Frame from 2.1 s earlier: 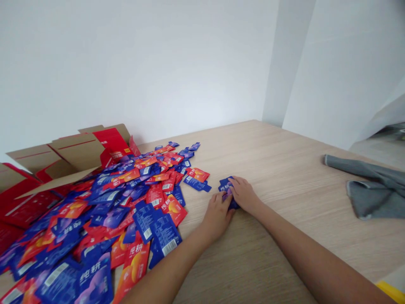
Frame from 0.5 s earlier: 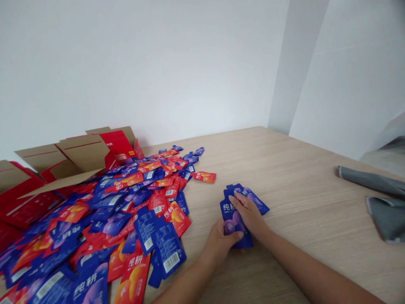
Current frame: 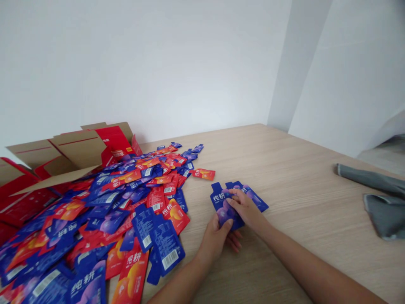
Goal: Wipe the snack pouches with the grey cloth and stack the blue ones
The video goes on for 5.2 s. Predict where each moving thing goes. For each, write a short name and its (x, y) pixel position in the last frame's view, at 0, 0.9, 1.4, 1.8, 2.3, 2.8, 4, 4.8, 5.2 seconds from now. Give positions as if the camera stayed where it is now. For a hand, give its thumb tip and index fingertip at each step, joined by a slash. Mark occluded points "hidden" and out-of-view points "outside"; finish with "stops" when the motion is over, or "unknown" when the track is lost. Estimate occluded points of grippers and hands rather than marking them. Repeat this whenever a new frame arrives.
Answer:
blue snack pouch: (226, 209) (234, 199) hidden hidden hidden hidden hidden hidden hidden
blue snack pouch: (168, 247) (170, 254) (204, 221) (214, 216) (213, 242) (246, 195) (250, 189) (250, 189) hidden
blue snack pouch: (145, 228) (145, 228) (145, 228) (145, 228) (145, 228) (145, 228) (145, 226) (220, 231) (243, 192)
left hand: (235, 217)/(230, 217) (151, 253)/(179, 228) (198, 217)/(200, 219) (198, 211)/(191, 218) (199, 213)/(197, 223) (182, 203)/(184, 201) (148, 231)/(154, 208) (219, 215)/(216, 228) (184, 223)/(182, 225)
right hand: (229, 196)/(226, 191) (232, 197)/(224, 192) (214, 222)/(212, 204) (222, 200)/(224, 213) (213, 229)/(212, 228) (247, 184)/(244, 181) (230, 199)/(222, 195) (219, 206)/(222, 216) (244, 182)/(242, 185)

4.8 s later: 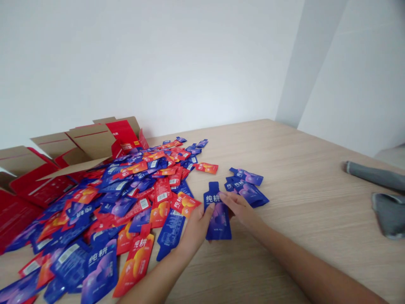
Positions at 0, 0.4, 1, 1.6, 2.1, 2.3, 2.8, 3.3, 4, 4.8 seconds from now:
blue snack pouch: (217, 215) (241, 183) (246, 189) hidden hidden hidden hidden hidden hidden hidden
blue snack pouch: (171, 231) (171, 231) (171, 220) (204, 237) (207, 218) (223, 193) (261, 174) (254, 175) (256, 171) (262, 171)
blue snack pouch: hidden hidden hidden (183, 189) (183, 189) (184, 189) (187, 188) (191, 187) (203, 196) (203, 198)
red snack pouch: (187, 205) (187, 205) (187, 205) (187, 205) (187, 205) (187, 205) (197, 205) (188, 235) stops
left hand: (219, 205)/(216, 217) (187, 211)/(185, 214) (170, 233)/(175, 215) (209, 230)/(208, 220) (191, 197)/(185, 212) (185, 186)/(188, 189) (181, 193)/(187, 197) (177, 187)/(190, 186) (197, 198)/(201, 198) (197, 198)/(201, 198)
right hand: (219, 197)/(222, 207) (245, 176)/(244, 179) (252, 178)/(248, 177) (210, 221)/(206, 203) (213, 211)/(211, 209) (231, 185)/(228, 186) (268, 171)/(264, 173) (264, 174)/(259, 172) (260, 180)/(253, 175) (241, 188)/(240, 180)

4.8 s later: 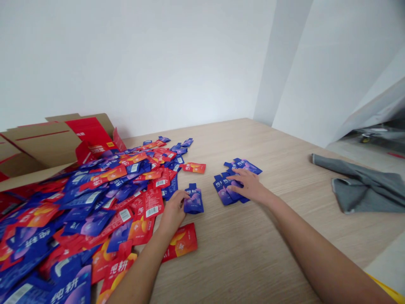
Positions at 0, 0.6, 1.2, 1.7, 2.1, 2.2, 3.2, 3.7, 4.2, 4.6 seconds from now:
blue snack pouch: (193, 200) (197, 199) (207, 215) (212, 206) (243, 174) (244, 174) hidden hidden hidden hidden
blue snack pouch: (171, 187) (171, 187) (171, 187) (171, 187) (173, 185) (173, 183) (186, 194) (209, 192) (206, 202) (223, 173)
left hand: (186, 201)/(191, 201) (187, 201)/(193, 200) (191, 192)/(192, 192) (189, 190)/(189, 207) (173, 196)/(172, 192) (176, 194)/(171, 189) (175, 200)/(181, 201) (197, 187)/(196, 179) (194, 180)/(193, 192) (199, 175)/(204, 181)
right hand: (230, 186)/(227, 178) (226, 183)/(222, 181) (208, 219)/(205, 214) (216, 198)/(212, 197) (248, 169)/(245, 168) (250, 172)/(247, 172) (227, 185)/(217, 181) (213, 195)/(209, 193) (214, 202)/(213, 216) (232, 171)/(227, 174)

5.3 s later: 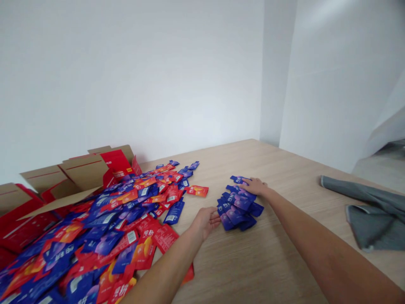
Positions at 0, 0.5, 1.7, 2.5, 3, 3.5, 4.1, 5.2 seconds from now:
stack of blue pouches: (239, 206) (238, 211) (235, 217) (218, 214) (215, 219) (221, 215) (222, 220) (224, 222)
right hand: (237, 183)/(241, 179) (234, 208)/(235, 197) (241, 210)/(248, 197) (221, 216)/(218, 204) (219, 228)/(213, 211) (219, 232)/(217, 211) (220, 232)/(222, 209) (220, 216)/(226, 198)

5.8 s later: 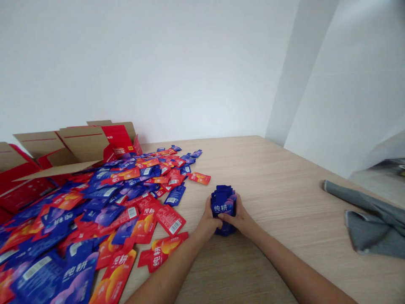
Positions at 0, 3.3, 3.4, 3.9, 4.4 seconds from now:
stack of blue pouches: (224, 209) hidden hidden (204, 171) (212, 167)

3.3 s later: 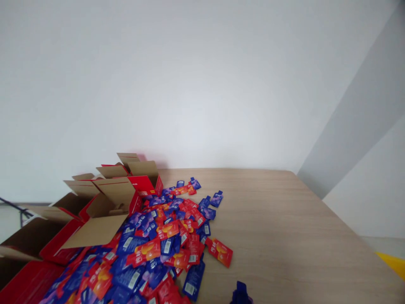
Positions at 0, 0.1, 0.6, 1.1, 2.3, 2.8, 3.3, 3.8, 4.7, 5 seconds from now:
stack of blue pouches: hidden hidden (229, 261) (235, 235) (216, 180) (214, 179) stops

